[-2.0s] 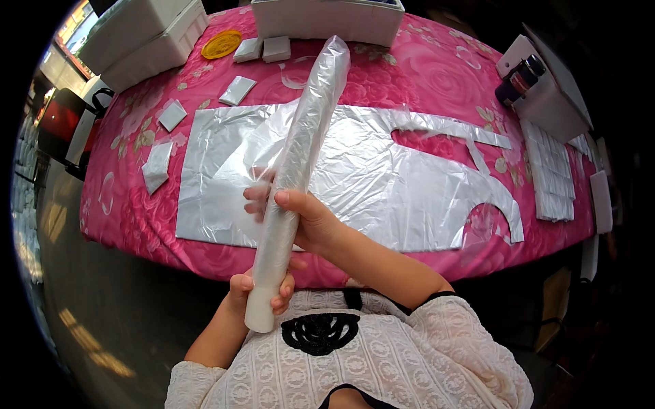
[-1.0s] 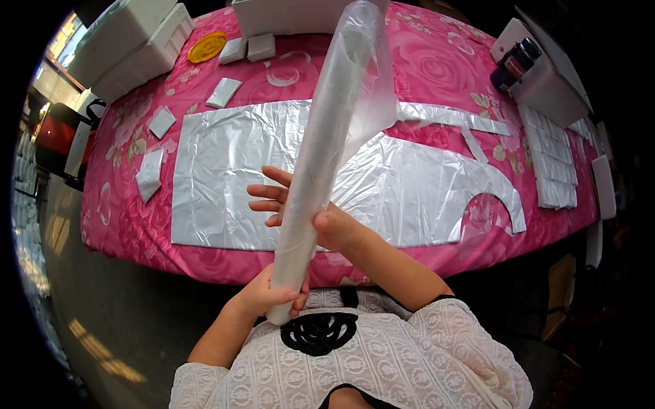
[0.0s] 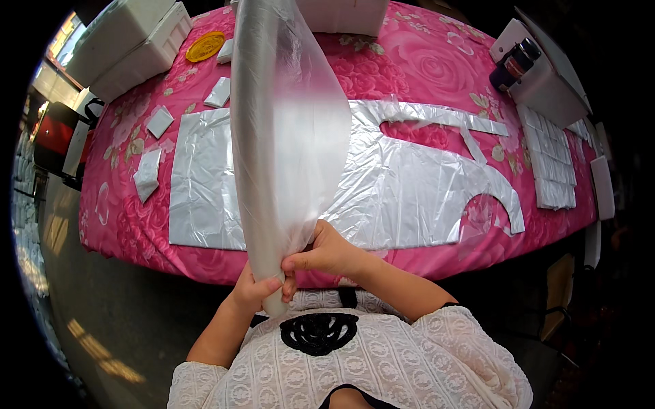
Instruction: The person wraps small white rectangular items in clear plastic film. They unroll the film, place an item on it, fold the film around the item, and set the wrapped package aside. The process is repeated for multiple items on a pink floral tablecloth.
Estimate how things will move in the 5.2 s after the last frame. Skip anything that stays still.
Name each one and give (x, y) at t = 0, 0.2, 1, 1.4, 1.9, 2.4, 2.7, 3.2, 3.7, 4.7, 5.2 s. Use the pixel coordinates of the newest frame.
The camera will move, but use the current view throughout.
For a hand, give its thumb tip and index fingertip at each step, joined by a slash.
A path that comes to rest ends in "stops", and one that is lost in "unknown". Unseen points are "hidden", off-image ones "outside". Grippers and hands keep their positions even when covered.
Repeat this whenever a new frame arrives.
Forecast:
white plastic pipe: (254, 153) (256, 159) (261, 174) (301, 149) (253, 143) (252, 144) (252, 143) (266, 147) (281, 160) (280, 197) (318, 220)
clear plastic film: (287, 133) (283, 134) (266, 149) (315, 124) (271, 128) (275, 129) (274, 129) (281, 132) (296, 135) (292, 162) (342, 189)
left hand: (275, 283)/(289, 271) (274, 284)/(289, 272) (270, 285)/(301, 263) (276, 250)/(290, 242) (292, 250)/(288, 239) (289, 251)/(283, 239) (289, 251)/(284, 238) (294, 253)/(289, 241) (284, 279)/(309, 261) (291, 264)/(294, 246) (293, 295)/(298, 278)
right hand: (284, 267)/(280, 260) (284, 266)/(280, 258) (288, 274)/(275, 262) (290, 256)/(283, 242) (283, 235)/(283, 226) (287, 230)/(282, 221) (287, 235)/(279, 223) (287, 247)/(278, 234) (286, 266)/(275, 241) (287, 246)/(291, 200) (300, 233)/(300, 228)

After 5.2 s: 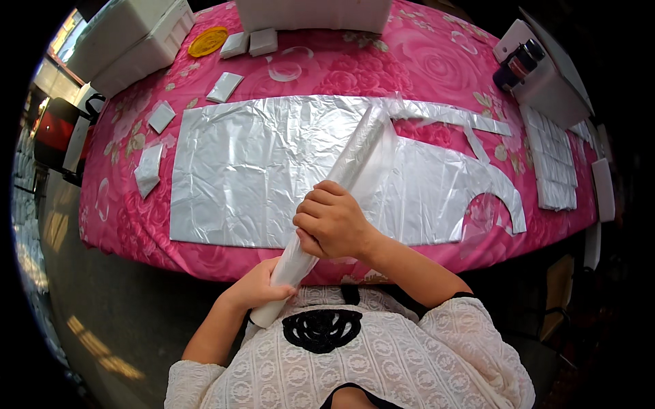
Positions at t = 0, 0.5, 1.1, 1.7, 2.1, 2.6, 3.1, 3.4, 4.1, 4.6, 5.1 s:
white plastic pipe: (322, 217) (307, 242) (312, 237) (279, 278) (275, 260) (340, 201) (340, 201) (340, 201) (344, 202) (417, 151) (358, 198)
clear plastic film: (346, 186) (327, 218) (335, 216) (399, 190) (389, 194) (370, 194) (375, 193) (381, 190) (380, 185) (376, 190) (366, 183)
left hand: (295, 292)/(300, 276) (284, 301)/(293, 292) (274, 296)/(293, 291) (214, 320)/(229, 300) (204, 237)/(218, 220) (321, 252)/(339, 227) (348, 285)/(359, 241) (366, 281)/(375, 236) (362, 287)/(374, 245) stops
right hand: (304, 230)/(304, 225) (357, 151)/(364, 156) (369, 149)/(371, 156) (437, 125)/(440, 132) (419, 126)/(423, 132) (391, 132)/(398, 136) (393, 128)/(398, 133) (391, 130)/(397, 129) (366, 220)/(365, 192) (429, 173)/(438, 154) (383, 209)/(377, 184)

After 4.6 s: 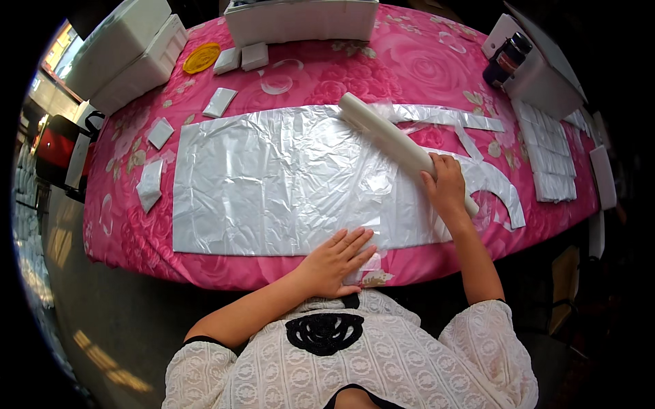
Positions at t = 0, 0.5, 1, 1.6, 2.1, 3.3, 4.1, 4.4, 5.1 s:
white plastic pipe: (407, 153) (350, 203) (347, 139) (344, 147) stops
clear plastic film: (370, 194) (361, 188) (357, 195) (360, 199) (357, 202) (348, 205) (345, 211) (342, 258) (337, 199)
left hand: (362, 289)/(373, 246) (364, 289)/(372, 251) (341, 290)/(355, 261) (342, 280)/(358, 260) (344, 242)/(349, 219) (359, 240)/(350, 196) (351, 239)/(321, 187) (337, 268)/(337, 253) (323, 252)/(325, 228)
right hand: (422, 175)/(430, 155) (378, 213)/(371, 189) (371, 157)/(363, 133) (370, 250)/(352, 226) (371, 233)/(364, 224) (359, 211)/(372, 208) (363, 232)/(367, 226) (368, 252)/(370, 241) (336, 199)/(332, 186)

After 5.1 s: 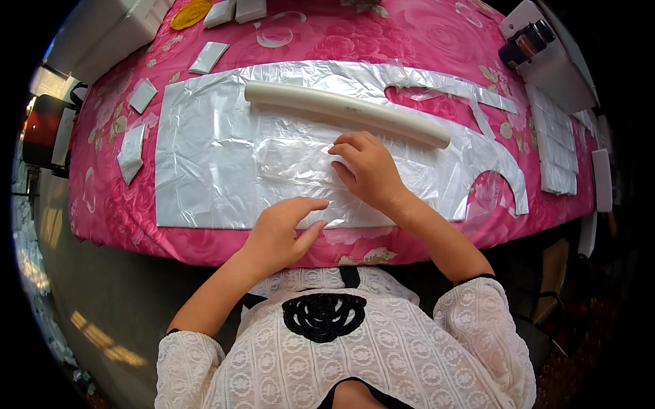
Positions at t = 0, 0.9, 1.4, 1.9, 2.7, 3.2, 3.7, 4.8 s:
clear plastic film: (340, 167) (346, 186) (348, 198) (343, 197) (342, 195) (344, 176) (345, 186) (347, 199)
left hand: (322, 226)/(325, 199) (316, 199)/(317, 162) (328, 219)/(311, 165) (352, 217)/(332, 160) (304, 211)/(276, 163) (311, 175)/(313, 135) (311, 177)/(309, 166) (318, 180)/(323, 157)
right hand: (338, 166)/(335, 151) (316, 209)/(321, 167) (313, 210)/(335, 169) (321, 204)/(329, 163) (378, 199)/(413, 165) (374, 175)/(379, 136) (374, 175)/(377, 162) (384, 200)/(384, 180)

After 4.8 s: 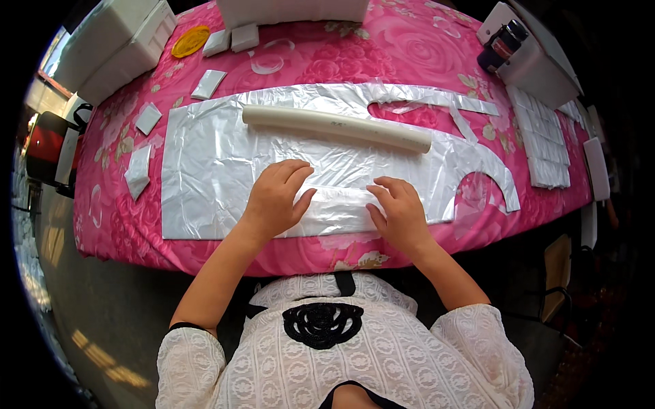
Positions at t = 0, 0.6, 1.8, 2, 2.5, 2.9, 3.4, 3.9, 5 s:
white plastic pipe: (338, 125) (338, 125) (338, 125) (338, 125) (371, 113) (332, 186) (317, 131) (315, 137) (315, 137)
clear plastic film: (338, 208) (333, 210) (309, 218) (291, 187) (301, 185) (306, 190) (306, 188) (307, 190) (314, 216)
left hand: (310, 192)/(313, 170) (324, 221)/(312, 178) (281, 245)/(276, 215) (303, 246)/(300, 203) (316, 261)/(311, 211) (308, 278)/(321, 229) (287, 274)/(317, 244) (308, 258)/(322, 238) (298, 229)/(307, 213)
right hand: (373, 207)/(371, 188) (323, 217)/(337, 172) (329, 157)/(329, 157) (292, 138)/(284, 132) (373, 130)/(381, 106) (343, 199)/(325, 172) (321, 144)/(307, 119) (326, 173)/(301, 148) (325, 219)/(313, 210)

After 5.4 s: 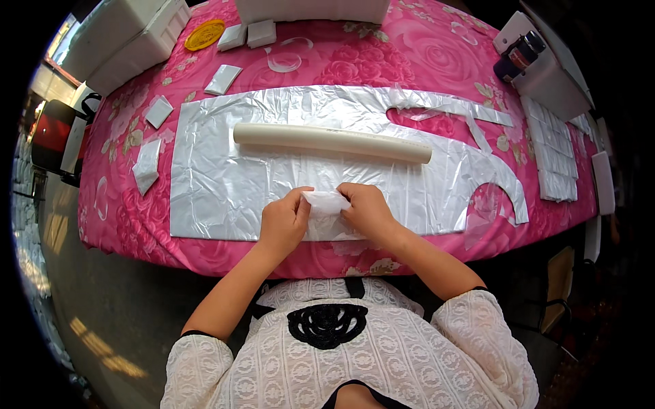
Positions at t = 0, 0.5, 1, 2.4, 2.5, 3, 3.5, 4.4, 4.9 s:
clear plastic film: (325, 200) (323, 177) (323, 177) (325, 185) (325, 185) (332, 185) (333, 189) (332, 197) (329, 196)
left hand: (306, 202)/(309, 191) (328, 222)/(322, 183) (317, 212)/(321, 180) (313, 193)/(300, 169) (313, 189)/(297, 163) (330, 202)/(331, 170) (345, 207)/(327, 161) (348, 209)/(329, 160) (319, 233)/(315, 197)
right hand: (334, 197)/(336, 201) (333, 186)/(341, 200) (341, 203)/(341, 182) (338, 185)/(344, 189) (337, 183)/(344, 191) (336, 178)/(344, 191) (336, 180)/(345, 192) (341, 193)/(352, 186) (340, 194)/(340, 181)

